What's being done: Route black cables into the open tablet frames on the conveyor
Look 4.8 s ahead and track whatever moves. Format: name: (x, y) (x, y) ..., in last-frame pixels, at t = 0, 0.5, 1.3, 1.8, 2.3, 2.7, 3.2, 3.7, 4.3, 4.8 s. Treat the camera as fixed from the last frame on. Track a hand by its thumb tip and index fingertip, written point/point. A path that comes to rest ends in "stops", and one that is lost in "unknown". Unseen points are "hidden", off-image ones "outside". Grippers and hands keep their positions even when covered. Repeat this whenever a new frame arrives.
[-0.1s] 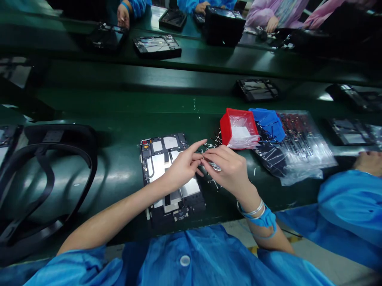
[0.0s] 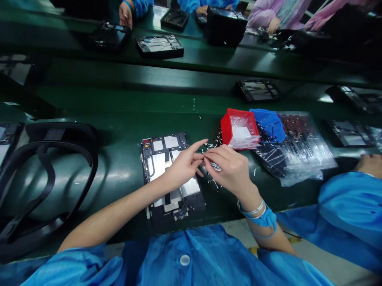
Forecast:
thin black cable: (203, 158) (203, 151) (149, 165) (149, 169) (153, 166) (155, 164) (156, 156) (151, 159) (152, 158) hidden
left hand: (203, 162)/(208, 141) (204, 160)/(202, 138) (130, 157)/(135, 146) (142, 197)/(147, 185) (147, 200)/(152, 182) (152, 200)/(156, 181) (152, 197)/(157, 179) (153, 196)/(158, 176) (155, 191)/(158, 172) (155, 192)/(157, 171)
right hand: (209, 155)/(205, 158) (216, 150)/(207, 146) (147, 171)/(149, 162) (150, 170)/(151, 169) (153, 166)/(157, 167) (154, 165)/(157, 166) (162, 155)/(162, 156) (151, 157)/(151, 157) (153, 155)/(153, 157) (151, 160)/(151, 165)

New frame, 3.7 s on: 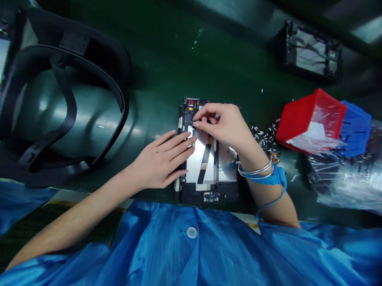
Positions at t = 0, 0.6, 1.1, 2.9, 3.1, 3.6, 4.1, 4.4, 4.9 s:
open tablet frame: (209, 151) (209, 151) (209, 151) outside outside stops
thin black cable: hidden hidden hidden (248, 186) (248, 186) (243, 189) (282, 165) (284, 158) (265, 144)
left hand: (188, 170)/(196, 149) (192, 166)/(197, 144) (193, 167)/(197, 142) (156, 16)/outside (201, 66)/(212, 23) (200, 61)/(193, 44) (267, 164)/(262, 173) (261, 158)/(268, 165) (257, 144)/(261, 127)
right hand: (194, 123)/(193, 123) (196, 121)/(195, 123) (192, 127)/(192, 134) (249, 195)/(249, 202) (242, 193)/(244, 197) (249, 190)/(244, 195) (284, 165)/(272, 167) (284, 156)/(274, 160) (282, 146)/(268, 144)

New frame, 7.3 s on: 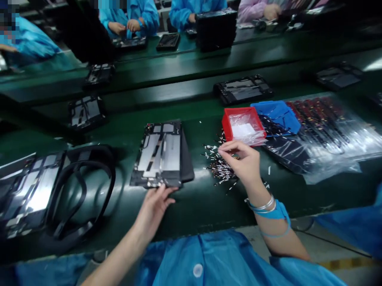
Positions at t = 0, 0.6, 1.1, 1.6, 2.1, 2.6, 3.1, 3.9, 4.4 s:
open tablet frame: (160, 154) (174, 174) stops
thin black cable: (218, 150) (154, 166) (154, 166) (155, 164) (157, 164) (155, 163) (157, 163) hidden hidden
left hand: (168, 181)/(166, 185) (142, 202)/(145, 195) (149, 196)/(151, 183) (157, 194)/(158, 176) (157, 194)/(160, 177) (156, 193)/(160, 176) (157, 189)/(161, 175) (162, 210)/(164, 193) (166, 212)/(162, 191)
right hand: (219, 151)/(220, 153) (153, 170)/(154, 163) (155, 166)/(156, 165) (156, 165)/(157, 164) (157, 164)/(158, 164) (155, 162)/(157, 162) (158, 161)/(158, 161) (194, 189)/(193, 189) (210, 193)/(215, 185)

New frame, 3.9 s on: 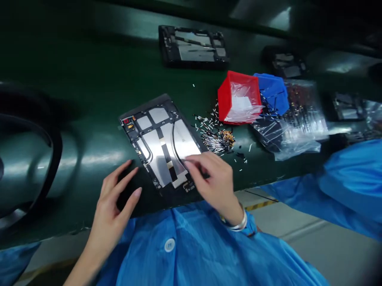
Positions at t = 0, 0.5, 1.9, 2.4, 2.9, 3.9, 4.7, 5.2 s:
open tablet frame: (162, 147) (157, 147) hidden outside stops
open tablet frame: (194, 46) (194, 46) (166, 39) (168, 39) (163, 145) stops
thin black cable: hidden hidden (253, 133) (259, 139) (188, 159) (174, 138) (163, 144) (139, 136)
left hand: (141, 188)/(143, 169) (146, 190)/(140, 166) (146, 54)/(118, 36) (151, 37)/(144, 44) (175, 210)/(182, 209) (147, 139)/(148, 145) (161, 149)/(162, 153) (145, 137)/(146, 134)
right hand: (185, 165)/(182, 164) (199, 168)/(204, 160) (259, 134)/(255, 136) (263, 139)/(263, 141) (201, 157)/(192, 162) (178, 139)/(181, 136) (169, 142)/(166, 147) (145, 135)/(140, 134)

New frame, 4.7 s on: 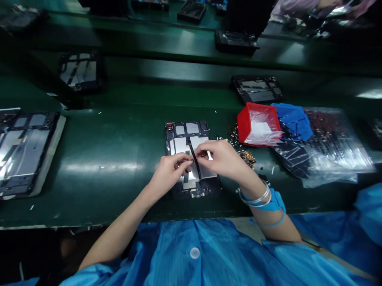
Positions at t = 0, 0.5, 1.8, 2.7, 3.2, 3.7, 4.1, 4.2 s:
thin black cable: (194, 158) (180, 150) (192, 155) (176, 147) stops
left hand: (193, 162)/(193, 166) (184, 151)/(182, 149) (189, 160)/(191, 143) (157, 172)/(163, 161) (158, 172)/(168, 162) stops
right hand: (198, 157)/(196, 161) (186, 150)/(181, 149) (210, 148)/(205, 151) (172, 148)/(175, 143) (172, 147)/(173, 144) (174, 146)/(176, 147) stops

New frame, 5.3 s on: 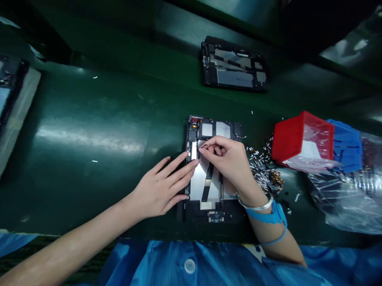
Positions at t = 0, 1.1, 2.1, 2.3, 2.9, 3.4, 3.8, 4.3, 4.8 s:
open tablet frame: (213, 169) (213, 169) (258, 131) (288, 85) (304, 66) stops
open tablet frame: (234, 66) (234, 66) (234, 66) (234, 66) (203, 39) (198, 116) (194, 176) (231, 203) (231, 203)
left hand: (189, 195)/(195, 171) (194, 195)/(199, 170) (219, 155)/(199, 123) (245, 101)/(234, 78) (194, 29)/(180, 37) unknown
right hand: (202, 149)/(201, 151) (199, 146)/(200, 145) (291, 197)/(277, 175) (285, 194)/(279, 182) (278, 196)/(271, 192) (273, 189)/(264, 186) (333, 206)/(318, 191) (301, 200)/(292, 196) (306, 190)/(299, 193)

